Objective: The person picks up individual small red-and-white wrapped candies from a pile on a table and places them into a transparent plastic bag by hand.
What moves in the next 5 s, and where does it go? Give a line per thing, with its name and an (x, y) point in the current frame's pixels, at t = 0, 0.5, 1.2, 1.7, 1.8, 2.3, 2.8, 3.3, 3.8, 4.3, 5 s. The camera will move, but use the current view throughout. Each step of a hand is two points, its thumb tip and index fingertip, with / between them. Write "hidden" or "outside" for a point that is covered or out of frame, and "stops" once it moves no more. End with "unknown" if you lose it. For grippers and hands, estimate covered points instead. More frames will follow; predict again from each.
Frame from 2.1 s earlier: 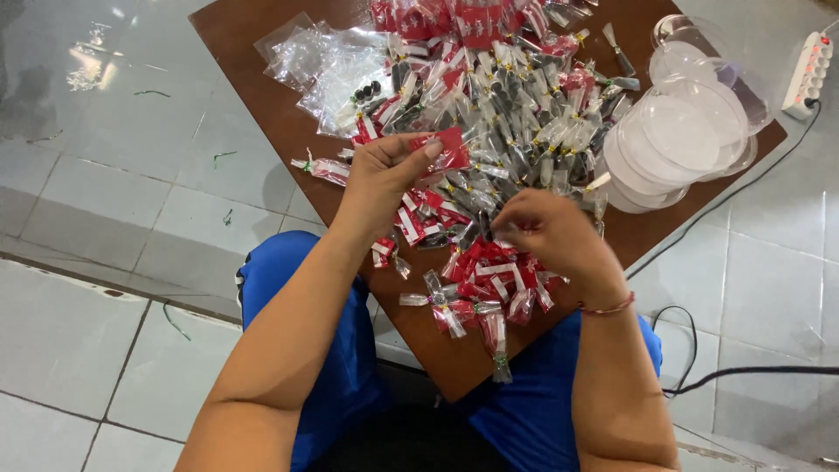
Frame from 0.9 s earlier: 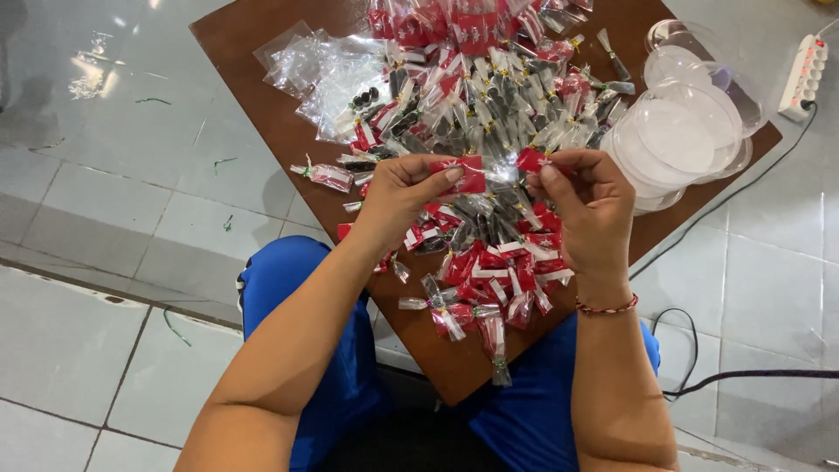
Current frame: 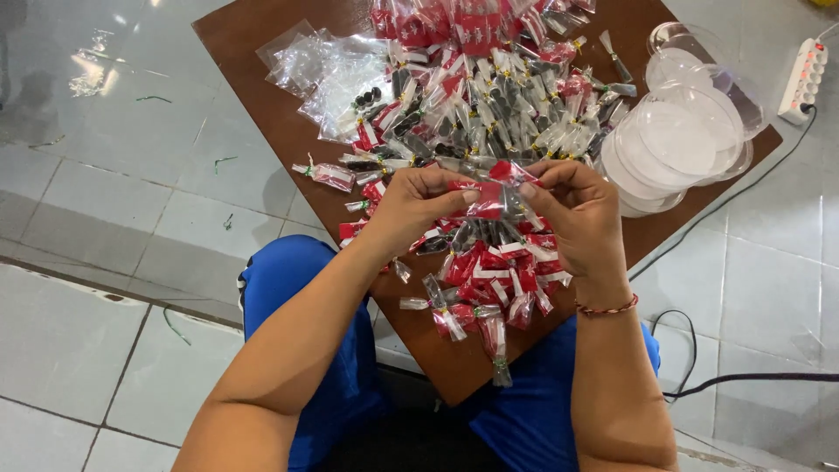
clear plastic bag with red packet: (490, 202) (497, 213) (498, 219) (494, 219) (495, 219) (498, 218) (490, 184) stops
small red-and-white candy packet: (509, 173) (508, 184) (497, 194) (486, 198) (487, 198) (477, 201) (464, 170) (474, 174) stops
left hand: (474, 198)/(475, 184) (487, 211)/(489, 193) (480, 220)/(487, 197) (491, 217)/(495, 198) (490, 220)/(497, 203) (493, 232)/(498, 207) (473, 181)/(472, 169) (482, 202)/(479, 179) stops
right hand: (520, 187)/(537, 187) (515, 197)/(534, 198) (509, 201)/(538, 178) (514, 205)/(512, 186) (513, 202)/(513, 187) (500, 199)/(509, 193) (512, 195)/(505, 174) (508, 194)/(521, 169) (503, 199)/(508, 180) (501, 200)/(507, 191) (505, 195)/(537, 150)

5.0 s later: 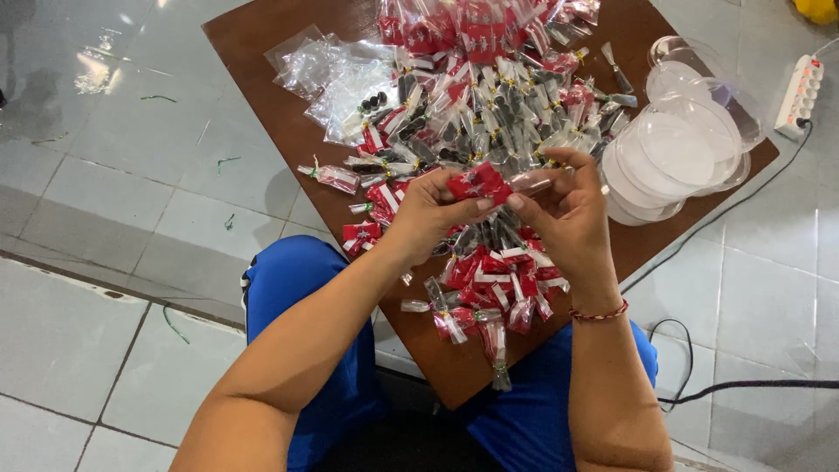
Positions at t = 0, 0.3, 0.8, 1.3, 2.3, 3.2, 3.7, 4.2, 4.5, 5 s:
clear plastic bag with red packet: (493, 184) (503, 203) (490, 205) (453, 126) (481, 13) hidden hidden hidden hidden hidden
small red-and-white candy packet: (477, 182) (503, 209) (489, 214) (453, 135) hidden hidden hidden hidden hidden hidden
small clear plastic bag: hidden hidden hidden hidden hidden hidden hidden (347, 88) (373, 67) (503, 162)
left hand: (492, 205)/(485, 184) (499, 219)/(496, 187) (484, 196)/(484, 171) (441, 144)/(438, 134) (509, 32)/(498, 33) (317, 87)/(306, 91) (360, 102)/(342, 102) (347, 84)/(343, 86) (393, 87)/(393, 80) (490, 186)/(493, 172)
right hand: (509, 200)/(541, 157) (521, 194)/(524, 189) (518, 191)/(512, 194) (522, 187)/(529, 176) (514, 198)/(511, 187) (500, 202)/(502, 193) (490, 209)/(492, 201) (495, 207)/(501, 176) (540, 177)/(663, 126) (536, 181)/(527, 172)

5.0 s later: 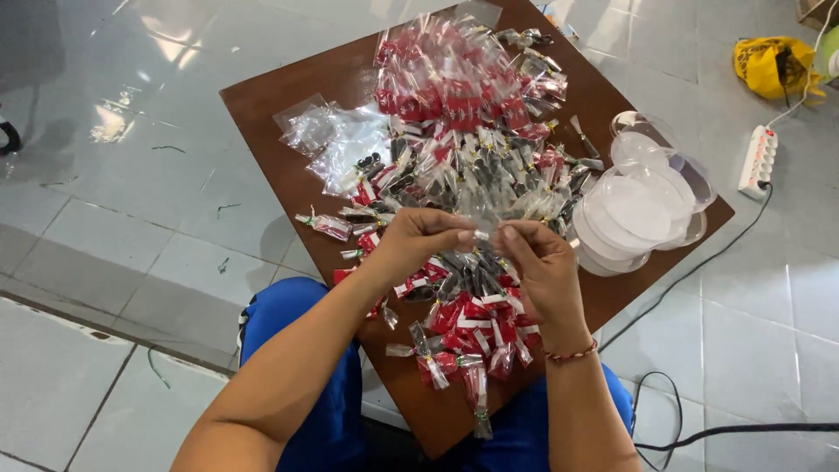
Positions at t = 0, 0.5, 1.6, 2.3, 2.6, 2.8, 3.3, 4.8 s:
small clear plastic bag: (480, 215) (548, 197) (461, 267) (459, 255) (466, 256) (464, 266) stops
left hand: (468, 236)/(471, 224) (451, 220)/(448, 198) (462, 258)/(468, 253) (452, 234)/(462, 234) (458, 237)/(470, 232) (465, 252)/(474, 242) (468, 243)/(473, 242) (470, 243)/(475, 244)
right hand: (510, 232)/(502, 224) (577, 213)/(576, 193) (486, 247)/(485, 242) (484, 254)/(568, 188) (483, 245)/(506, 206) (482, 247)/(483, 236) (473, 260)/(475, 257) (489, 244)/(487, 247)

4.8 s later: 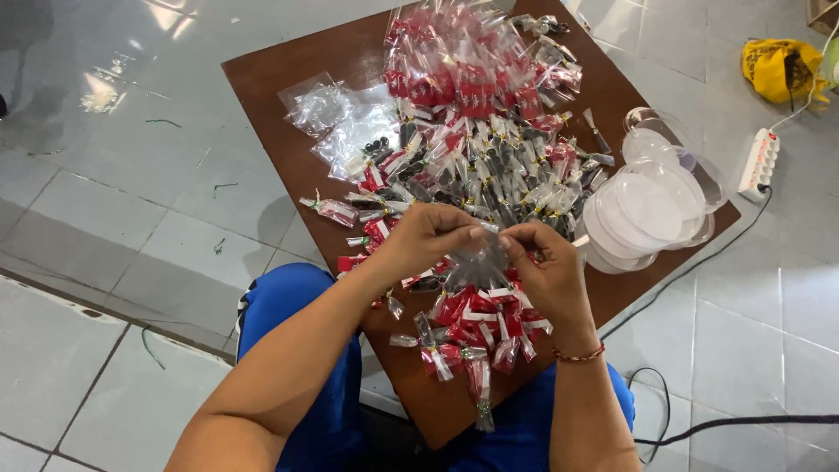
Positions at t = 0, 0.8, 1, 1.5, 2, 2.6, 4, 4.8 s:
small clear plastic bag: (477, 260) (466, 255) (465, 265) (469, 260) (470, 262) (476, 261) (459, 266) (464, 244)
left hand: (484, 234)/(488, 235) (466, 224)/(478, 218) (471, 236)/(483, 231) (472, 237)/(486, 235) (475, 236)/(481, 232) (480, 239)/(488, 232) (463, 237)/(469, 239) (460, 232)/(468, 227)
right hand: (502, 237)/(500, 239) (490, 245)/(572, 184) (491, 242)/(569, 186) (487, 238)/(490, 235) (477, 251)/(481, 250) (498, 234)/(498, 236) (474, 248)/(473, 248) (495, 235)/(493, 233)

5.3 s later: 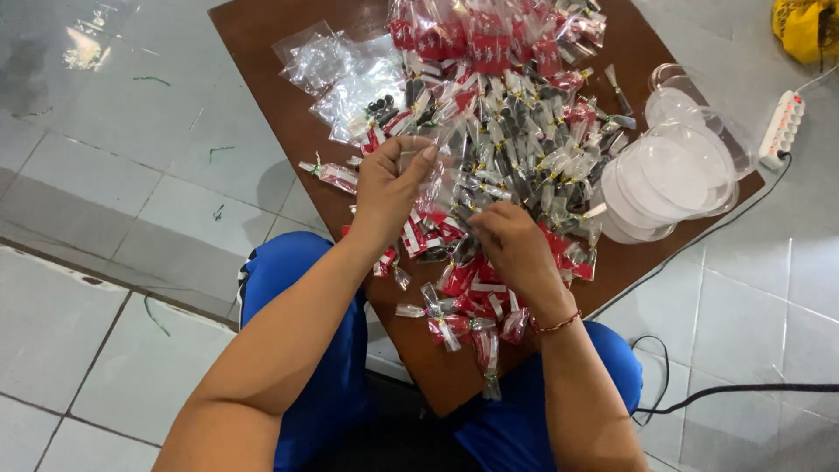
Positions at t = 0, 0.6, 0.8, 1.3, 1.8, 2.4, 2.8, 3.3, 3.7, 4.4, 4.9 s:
small clear plastic bag: (439, 173) (442, 177) (447, 184) (457, 197) (457, 199) (465, 214) (467, 215) (474, 222) (476, 218) (475, 237) (476, 235)
small red-and-white candy packet: hidden hidden hidden (481, 248) (504, 221) (530, 216) (516, 205) (506, 195) (514, 199) (505, 218) (504, 209)
left hand: (438, 145)/(436, 139) (437, 149)/(438, 144) (442, 157)/(445, 153) (452, 170)/(456, 164) (451, 167)/(459, 163) (467, 185)/(472, 176) (463, 189)/(470, 179) (475, 206)/(498, 177) (469, 198)/(496, 159) (488, 222)/(494, 225) (488, 225)/(494, 223)
right hand: (474, 229)/(468, 223) (481, 311)/(477, 267) (472, 296)/(466, 257) (478, 263)/(475, 251) (508, 227)/(502, 221) (531, 219)/(536, 235) (529, 207)/(529, 206) (518, 204)/(523, 194) (537, 198)/(529, 187) (510, 208)/(517, 200) (508, 212)/(510, 206)

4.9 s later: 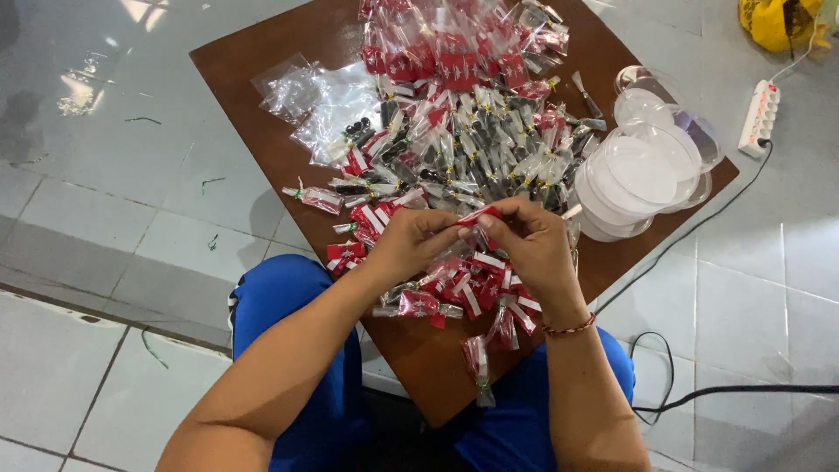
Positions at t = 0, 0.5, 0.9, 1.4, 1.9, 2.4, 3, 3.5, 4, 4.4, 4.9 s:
small clear plastic bag: (454, 245) (452, 231) (449, 231) (448, 233) (451, 237) (454, 236) (450, 232) (452, 228) (458, 229) (460, 230) (454, 235)
small red-and-white candy packet: (477, 218) (577, 286) (501, 243) (490, 196) (478, 224) (478, 228) (503, 194) (487, 204) (474, 221) (475, 222) (468, 226)
left hand: (464, 234)/(471, 232) (458, 230)/(464, 180) (447, 214)/(459, 191) (452, 216)/(465, 208) (459, 222)/(472, 217) (465, 228)/(476, 221) (463, 222)/(471, 213) (460, 226)/(469, 218) (458, 235)/(465, 227) stops
right hand: (481, 220)/(483, 215) (561, 277)/(626, 209) (473, 236)/(473, 198) (509, 192)/(506, 181) (471, 222)/(474, 220) (478, 210)/(477, 218) (504, 200)/(503, 182) (487, 212)/(486, 193) (489, 217)/(480, 213) (487, 223)/(483, 220) (484, 225)/(479, 225)

